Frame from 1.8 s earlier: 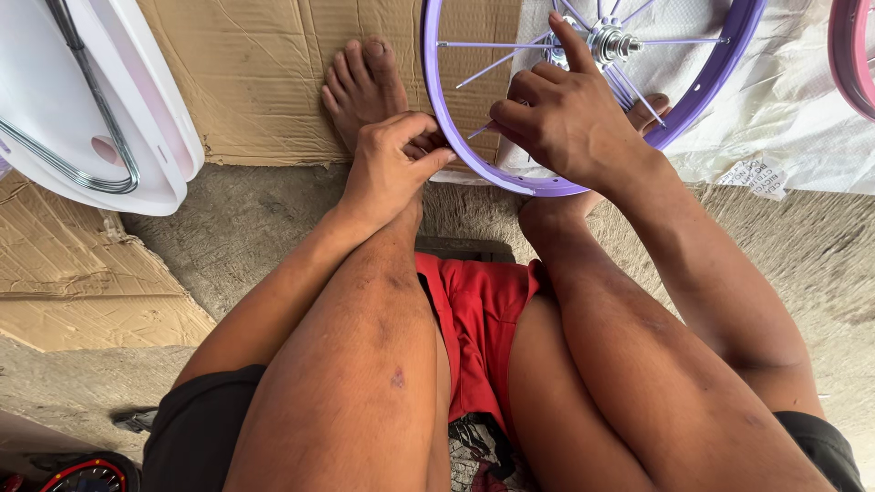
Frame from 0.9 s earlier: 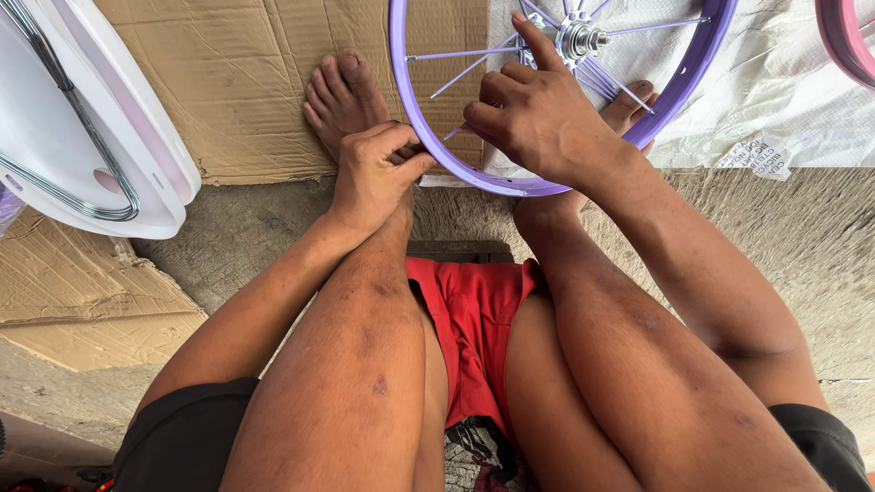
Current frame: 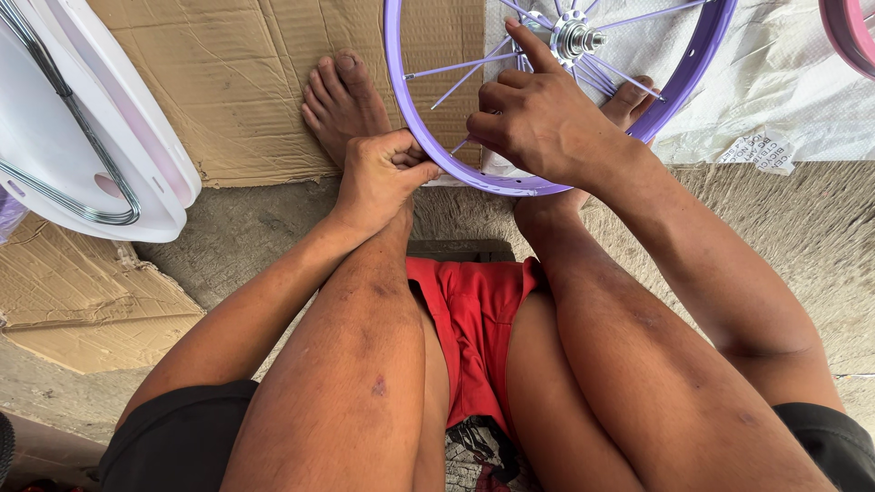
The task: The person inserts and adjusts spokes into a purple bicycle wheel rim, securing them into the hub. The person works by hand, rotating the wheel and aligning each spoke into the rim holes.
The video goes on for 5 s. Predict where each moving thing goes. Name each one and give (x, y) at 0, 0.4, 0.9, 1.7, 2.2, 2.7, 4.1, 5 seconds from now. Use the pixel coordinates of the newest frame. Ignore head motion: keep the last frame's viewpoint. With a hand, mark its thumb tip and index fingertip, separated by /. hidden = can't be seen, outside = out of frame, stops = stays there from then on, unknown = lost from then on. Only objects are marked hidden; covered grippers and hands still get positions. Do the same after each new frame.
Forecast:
left hand: (439, 163)/(437, 153) (445, 170)/(443, 160) (434, 155)/(422, 144) (383, 88)/(370, 83) (390, 119)/(376, 122) (400, 112)/(388, 109) (406, 128)/(394, 124) (404, 132)/(395, 127)
right hand: (485, 129)/(497, 133) (486, 137)/(497, 142) (472, 131)/(484, 133) (438, 89)/(449, 83) (432, 107)/(447, 100) (441, 100)/(454, 94) (445, 109)/(457, 102) (446, 112)/(459, 107)

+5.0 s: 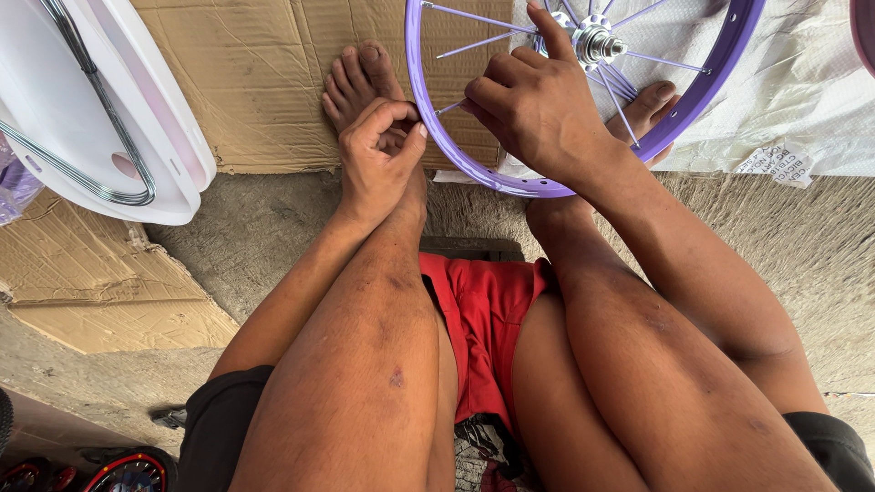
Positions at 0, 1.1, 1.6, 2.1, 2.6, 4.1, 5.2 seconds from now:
purple spoked bicycle wheel: (588, 42) (572, 51) (580, 46) (578, 48) (576, 48) (572, 50) (560, 58)
left hand: (428, 125)/(420, 118) (426, 127)/(411, 116) (431, 131)/(419, 121) (421, 131)/(413, 120) (426, 135)/(414, 124) (426, 128)/(414, 98) (418, 108)/(401, 94)
right hand: (472, 106)/(486, 101) (461, 115)/(475, 108) (469, 110)/(482, 103) (467, 112)/(482, 105) (466, 112)/(479, 105) (462, 111)/(477, 104) (456, 113)/(465, 120)

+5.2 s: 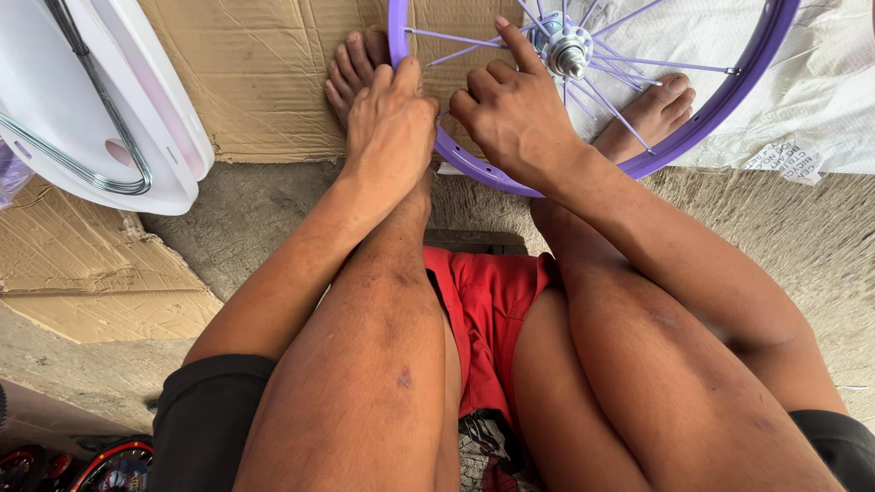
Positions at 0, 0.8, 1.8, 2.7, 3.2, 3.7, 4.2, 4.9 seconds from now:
purple spoked bicycle wheel: (580, 48) (569, 56) (568, 62) stops
left hand: (428, 98)/(411, 83) (435, 129)/(432, 116) (440, 130)/(429, 125) (432, 133)/(427, 127) (433, 131)/(425, 128) (439, 133)/(427, 126) (443, 134)/(428, 123) (435, 138)/(428, 126)

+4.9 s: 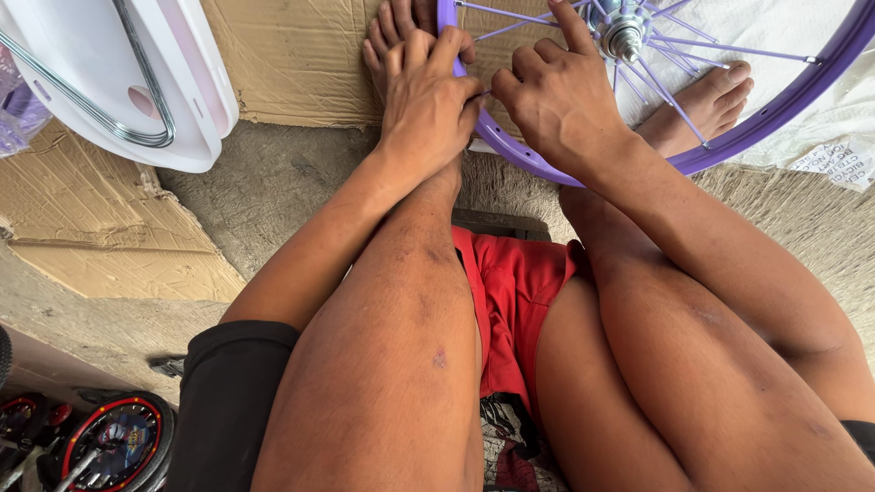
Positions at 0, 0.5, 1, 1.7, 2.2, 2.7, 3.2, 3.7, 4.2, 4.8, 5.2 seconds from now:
purple spoked bicycle wheel: (634, 34) (633, 34) (633, 35) (652, 18) (663, 11) (674, 5) outside outside outside outside (673, 1)
left hand: (482, 107)/(476, 94) (474, 112)/(474, 93) (479, 108)/(471, 88) (488, 66)/(464, 42) unknown
right hand: (514, 88)/(523, 91) (515, 90)/(523, 95) (516, 88)/(521, 91) (523, 71)/(532, 69) (762, 33)/(752, 19) (619, 81)/(610, 57) (613, 66)/(626, 52) (557, 115)/(574, 39) (604, 57)/outside (602, 53)/(578, 55) (593, 75)/(570, 88)

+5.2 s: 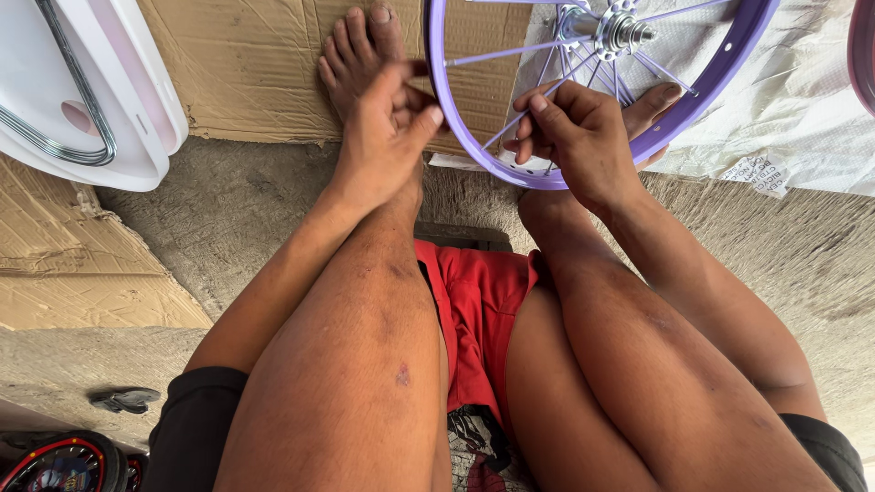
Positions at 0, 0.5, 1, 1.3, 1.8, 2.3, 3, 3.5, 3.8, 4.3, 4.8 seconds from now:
left hand: (439, 107)/(434, 68) (441, 116)/(428, 104) (452, 136)/(445, 132) (453, 147)/(455, 136) (452, 128)/(450, 118) (457, 95)/(449, 78) (461, 74)/(450, 57) (468, 93)/(459, 76) (466, 85)/(451, 66) (465, 84)/(453, 65) (472, 101)/(461, 85)
right hand: (539, 96)/(520, 107) (529, 67)/(515, 75) (529, 73)/(518, 82) (529, 74)/(517, 83) (544, 63)/(528, 74) (588, 34)/(570, 48) (592, 26)/(573, 49) (594, 24)/(572, 53) (593, 24)/(573, 54) (591, 25)/(569, 55) (584, 20)/(563, 55)

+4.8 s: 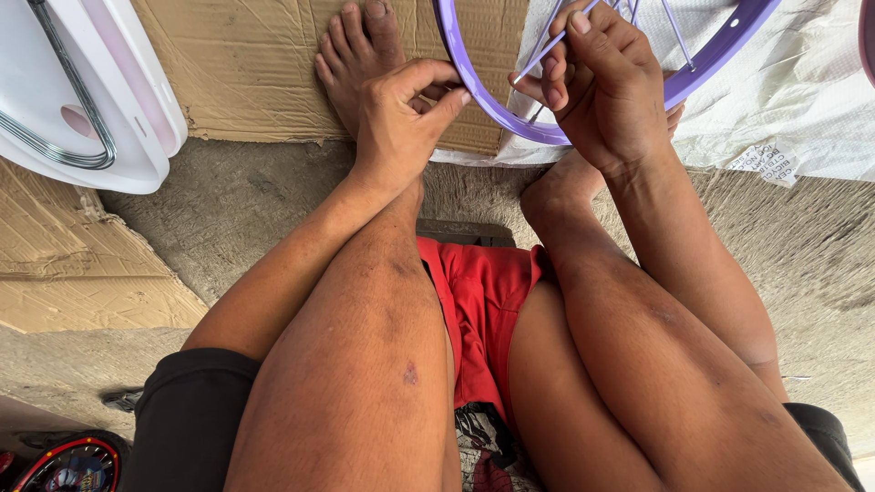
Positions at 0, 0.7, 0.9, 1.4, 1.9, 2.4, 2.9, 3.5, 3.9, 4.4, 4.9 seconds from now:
left hand: (470, 95)/(459, 78) outside outside outside (420, 6)/(420, 3) (417, 4)/(417, 4) outside/(422, 13) (417, 0)/(417, 9) (418, 2)/(416, 11) (414, 6)/(415, 13) (416, 8)/(417, 21)
right hand: (583, 8)/(561, 44) (496, 42)/(486, 51) (511, 32)/(497, 40) (518, 33)/(504, 41) (526, 39)/(510, 45) (525, 42)/(510, 50) (518, 40)/(503, 47) (521, 42)/(506, 50) stops

